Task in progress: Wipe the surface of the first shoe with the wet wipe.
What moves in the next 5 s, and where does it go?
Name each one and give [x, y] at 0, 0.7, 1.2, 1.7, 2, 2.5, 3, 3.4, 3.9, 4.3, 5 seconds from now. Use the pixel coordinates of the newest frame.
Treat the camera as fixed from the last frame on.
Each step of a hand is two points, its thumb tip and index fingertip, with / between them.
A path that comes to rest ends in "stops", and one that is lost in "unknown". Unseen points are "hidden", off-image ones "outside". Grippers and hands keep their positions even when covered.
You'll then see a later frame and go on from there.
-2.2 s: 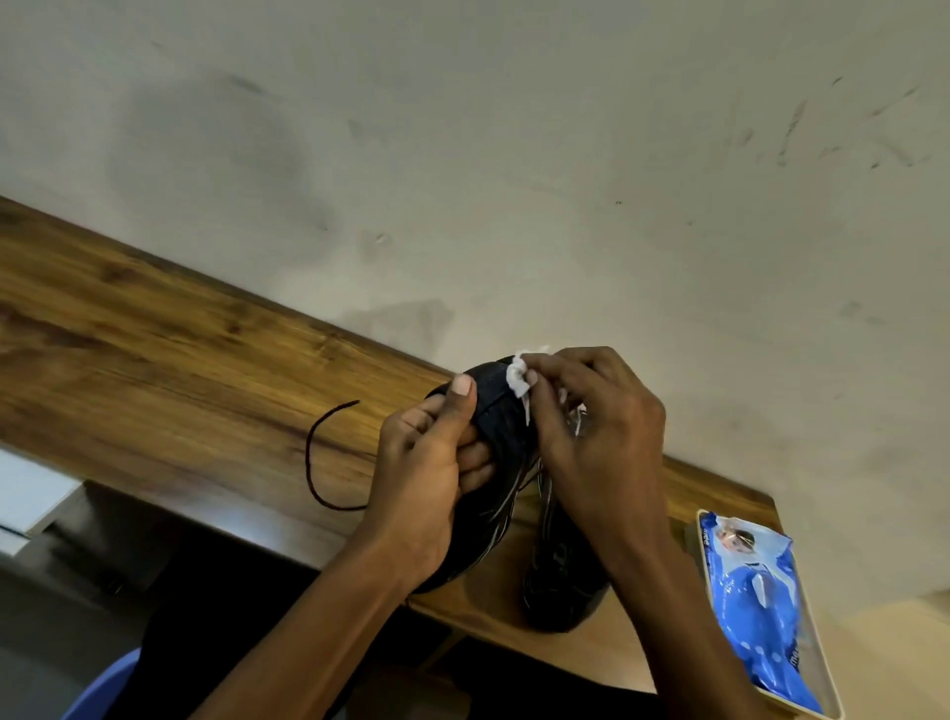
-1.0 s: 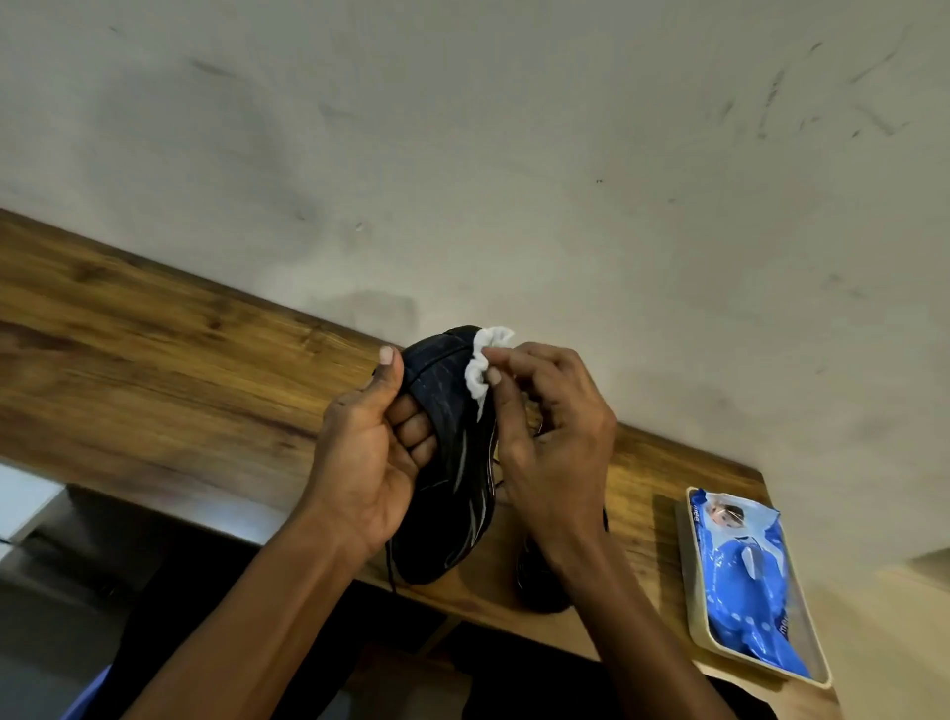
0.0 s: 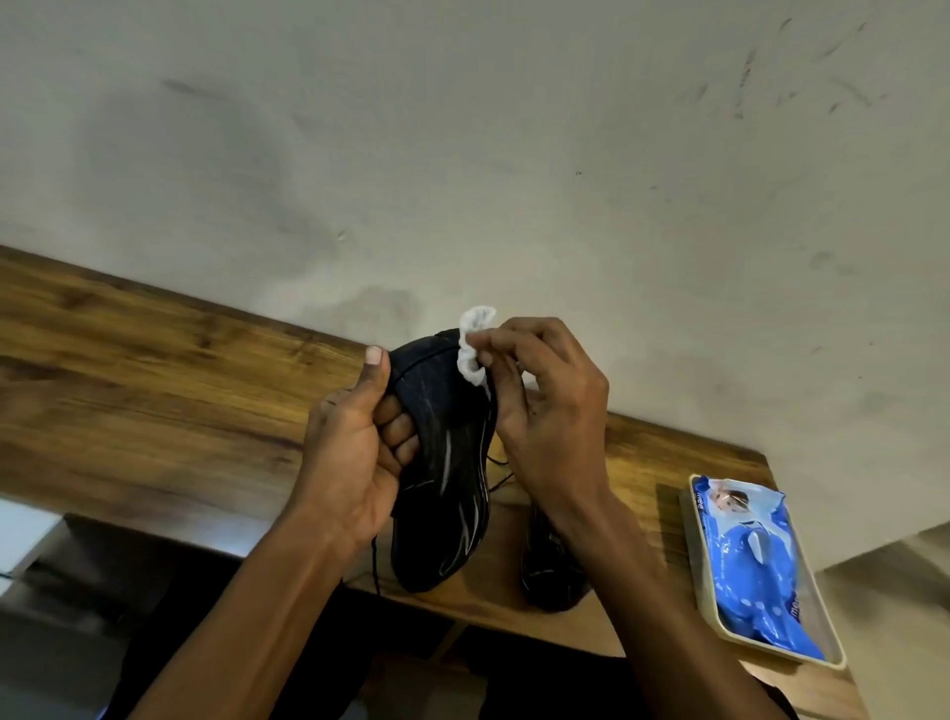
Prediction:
black lace-up shoe: [441, 460] [433, 455] [429, 456] [425, 458] [435, 458] [425, 460] [409, 459] [413, 486] [413, 490] [415, 486] [433, 471]
crumpled white wet wipe: [473, 344] [464, 344] [442, 356] [431, 431] [430, 348] [432, 371] [444, 430] [439, 426] [402, 477] [445, 423] [469, 407]
left hand: [384, 345]/[418, 369] [372, 341]/[423, 367] [413, 357]/[458, 393] [396, 343]/[440, 396] [408, 353]/[445, 377] [377, 337]/[421, 357] [354, 336]/[392, 357] [411, 378]/[424, 398] [402, 373]/[406, 406] [397, 376]/[418, 394] [403, 373]/[425, 392]
right hand: [501, 352]/[488, 334] [481, 356]/[470, 341] [464, 370]/[447, 353] [455, 447]/[441, 432] [460, 364]/[446, 343] [452, 388]/[444, 375] [453, 446]/[447, 435] [447, 432]/[443, 424] [416, 497]/[408, 480] [453, 438]/[448, 432] [478, 427]/[474, 417]

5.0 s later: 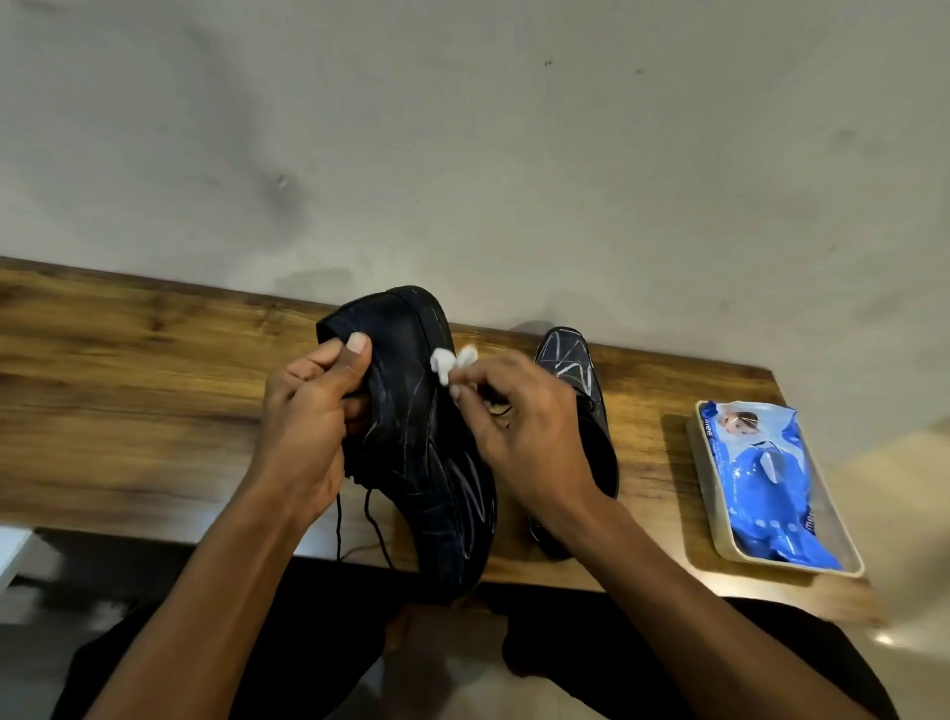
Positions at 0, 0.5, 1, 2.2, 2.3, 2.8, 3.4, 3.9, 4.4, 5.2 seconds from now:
black lace-up shoe: [416, 439] [432, 440] [407, 448] [399, 452] [400, 451] [391, 453] [365, 472] [371, 473] [375, 472] [380, 476]
crumpled white wet wipe: [450, 362] [445, 284] [394, 402] [442, 444] [437, 422] [441, 486] [440, 457] [407, 472] [411, 440] [420, 454]
left hand: [366, 333]/[395, 352] [393, 333]/[409, 357] [377, 326]/[396, 372] [341, 337]/[365, 343] [342, 337]/[367, 344] [338, 355]/[354, 351] [380, 398]/[359, 427] [374, 412]/[366, 439] [370, 413]/[370, 437] [374, 411]/[361, 439]
right hand: [462, 384]/[456, 373] [469, 297]/[459, 280] [411, 430]/[399, 410] [454, 467]/[446, 455] [446, 437]/[441, 429] [447, 504]/[437, 494] [451, 465]/[443, 456] [407, 498]/[400, 485] [415, 447]/[408, 437] [434, 469]/[424, 450]

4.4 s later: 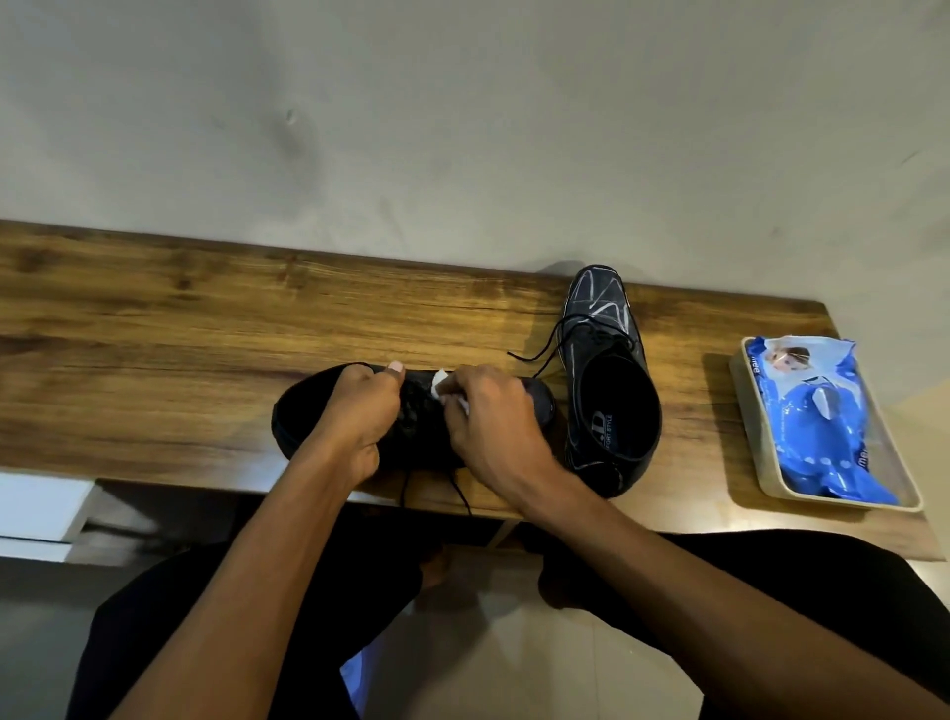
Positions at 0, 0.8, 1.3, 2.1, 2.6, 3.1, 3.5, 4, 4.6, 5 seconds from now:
black lace-up shoe: [410, 419] [416, 421] [401, 340] [372, 331] [372, 347] [398, 338] [395, 338] [390, 344] [423, 348] [434, 364]
crumpled white wet wipe: [444, 386] [454, 399] [539, 283] [482, 255] [377, 279] [464, 273] [497, 277] [415, 300] [447, 327] [449, 331]
left hand: [401, 360]/[403, 384] [405, 357]/[394, 386] [433, 359]/[432, 338] [437, 355]/[427, 366] [439, 386]/[445, 364] [459, 373]/[461, 372] [454, 368]/[451, 391] [455, 387]/[462, 354] [468, 352]/[460, 344] [401, 318]/[463, 315]
right hand: [449, 392]/[441, 383] [470, 413]/[458, 395] [553, 295]/[547, 285] [506, 268]/[487, 256] [424, 292]/[397, 278] [493, 279]/[471, 259] [523, 286]/[500, 269] [459, 311]/[430, 298] [482, 334]/[455, 314] [484, 345]/[457, 321]

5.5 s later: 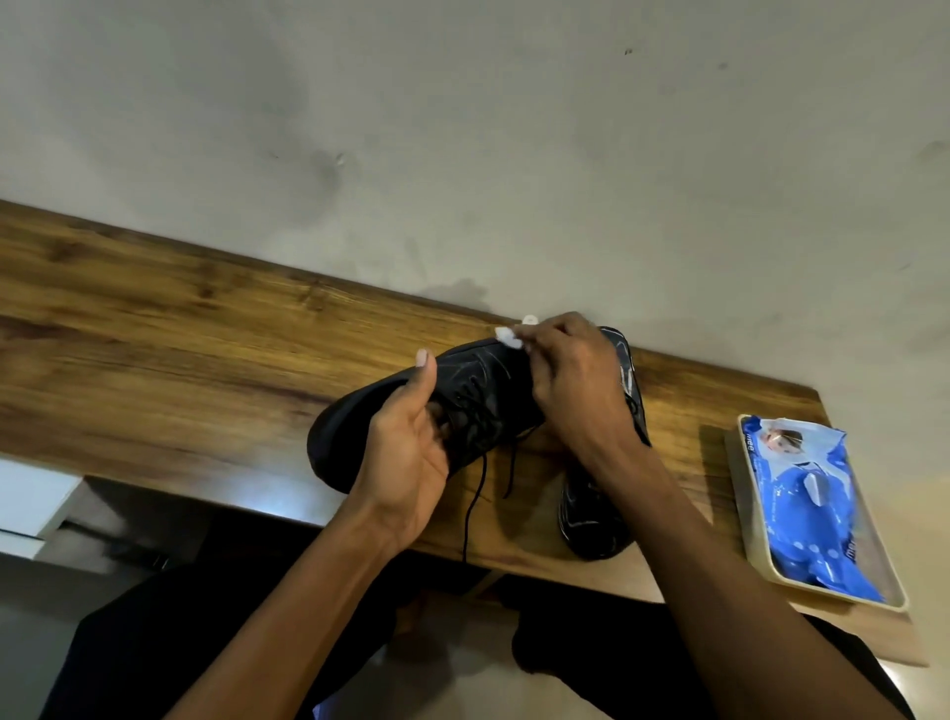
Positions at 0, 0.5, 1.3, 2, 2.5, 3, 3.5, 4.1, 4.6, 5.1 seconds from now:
black lace-up shoe: [435, 408] [440, 421] [428, 422] [432, 418] [441, 430] stops
crumpled white wet wipe: [514, 333] [508, 354] [460, 411] [505, 409] [542, 367] [615, 299] [528, 349] [437, 380] [417, 370] [452, 272]
left hand: [430, 351]/[486, 358] [418, 362]/[478, 372] [405, 386]/[441, 386] [476, 469]/[446, 432] [456, 403]/[457, 397] [441, 382]/[447, 365] [428, 365]/[436, 368] [430, 324]/[413, 291] [401, 372]/[395, 333] [411, 425]/[400, 415]
right hand: [538, 347]/[522, 326] [526, 368]/[511, 350] [474, 420]/[461, 404] [509, 402]/[505, 391] [551, 366]/[547, 348] [626, 300]/[630, 284] [545, 346]/[541, 327] [453, 373]/[433, 355] [417, 378]/[427, 378] [452, 283]/[457, 259]

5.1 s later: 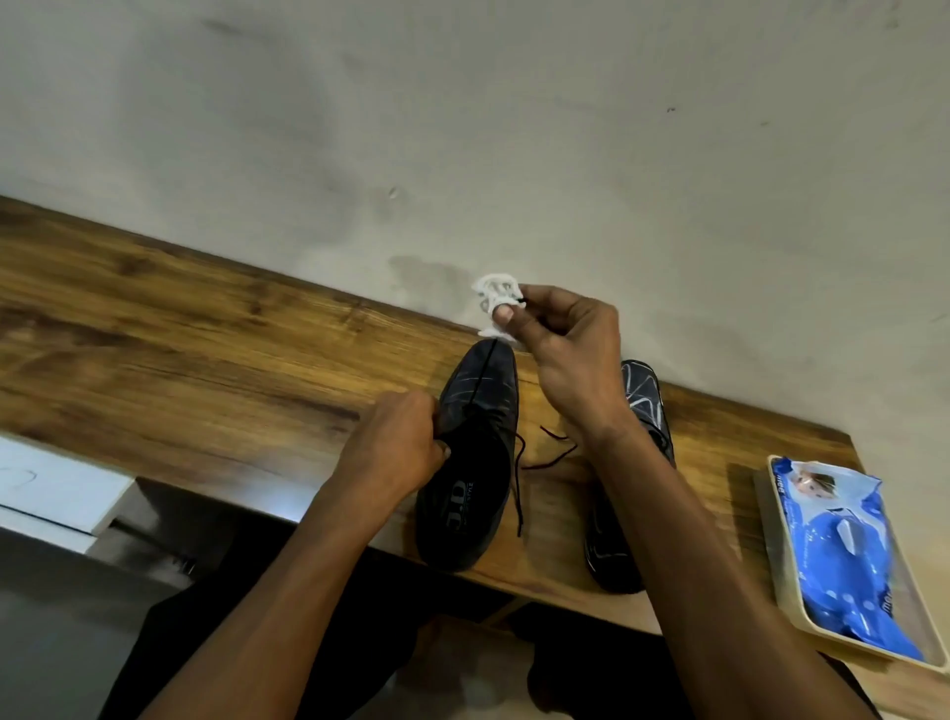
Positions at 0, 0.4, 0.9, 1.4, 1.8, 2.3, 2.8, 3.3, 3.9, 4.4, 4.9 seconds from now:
crumpled white wet wipe: [499, 304] [593, 223] [653, 259] [611, 329] [617, 341] [514, 409] [500, 407] [498, 402] [580, 315] [650, 278] [778, 260]
left hand: [447, 447]/[438, 436] [460, 439]/[449, 432] [483, 404]/[495, 397] [534, 437]/[526, 414] [537, 403]/[531, 406] [510, 345]/[512, 340] [524, 350]/[526, 348] [461, 431]/[473, 408] [472, 430]/[468, 399] [475, 430]/[473, 397] [474, 432]/[477, 404]
right hand: [499, 315]/[504, 293] [591, 234]/[598, 213] [652, 266]/[657, 250] [614, 338]/[620, 319] [621, 348]/[623, 332] [514, 407]/[514, 395] [487, 416]/[491, 404] [498, 400]/[494, 403] [578, 315]/[575, 310] [647, 283]/[647, 266] [778, 262]/[765, 246]

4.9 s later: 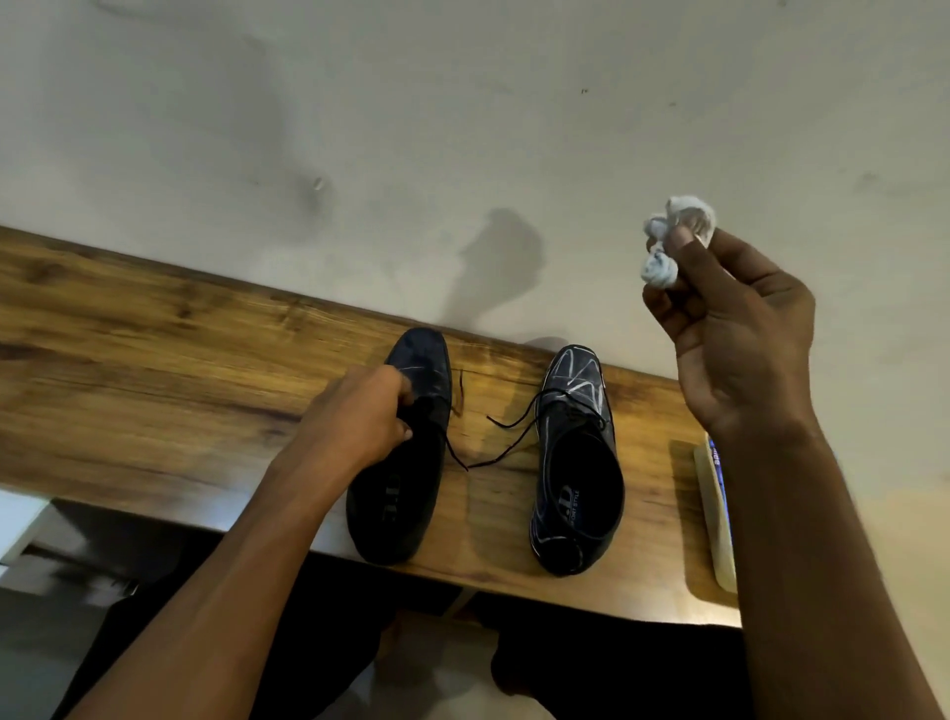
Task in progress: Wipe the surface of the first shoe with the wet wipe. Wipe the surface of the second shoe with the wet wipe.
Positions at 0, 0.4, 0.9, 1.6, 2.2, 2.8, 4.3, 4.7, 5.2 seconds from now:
black lace-up shoe with white marks: [576, 460] [576, 460] [581, 457] [575, 457] [574, 456] [558, 444] [544, 446] [540, 451] [535, 459]
crumpled white wet wipe: [677, 238] [648, 350] [646, 422] [607, 429] [613, 423] [597, 410] [578, 406] [575, 400] [575, 411]
left hand: [408, 426]/[412, 398] [561, 420]/[545, 423] [667, 482]/[606, 505] [604, 391]/[643, 420] [594, 400]/[626, 422] [542, 388]/[588, 402] [541, 383]/[592, 401] [562, 394]/[580, 409] [571, 395]/[581, 415]
right hand: [674, 239]/[667, 224] [662, 347]/[646, 335] [652, 425]/[645, 407] [616, 436]/[608, 421] [622, 418]/[613, 401] [609, 427]/[598, 400] [599, 433]/[582, 405] [591, 434]/[574, 401] [586, 429]/[573, 404]

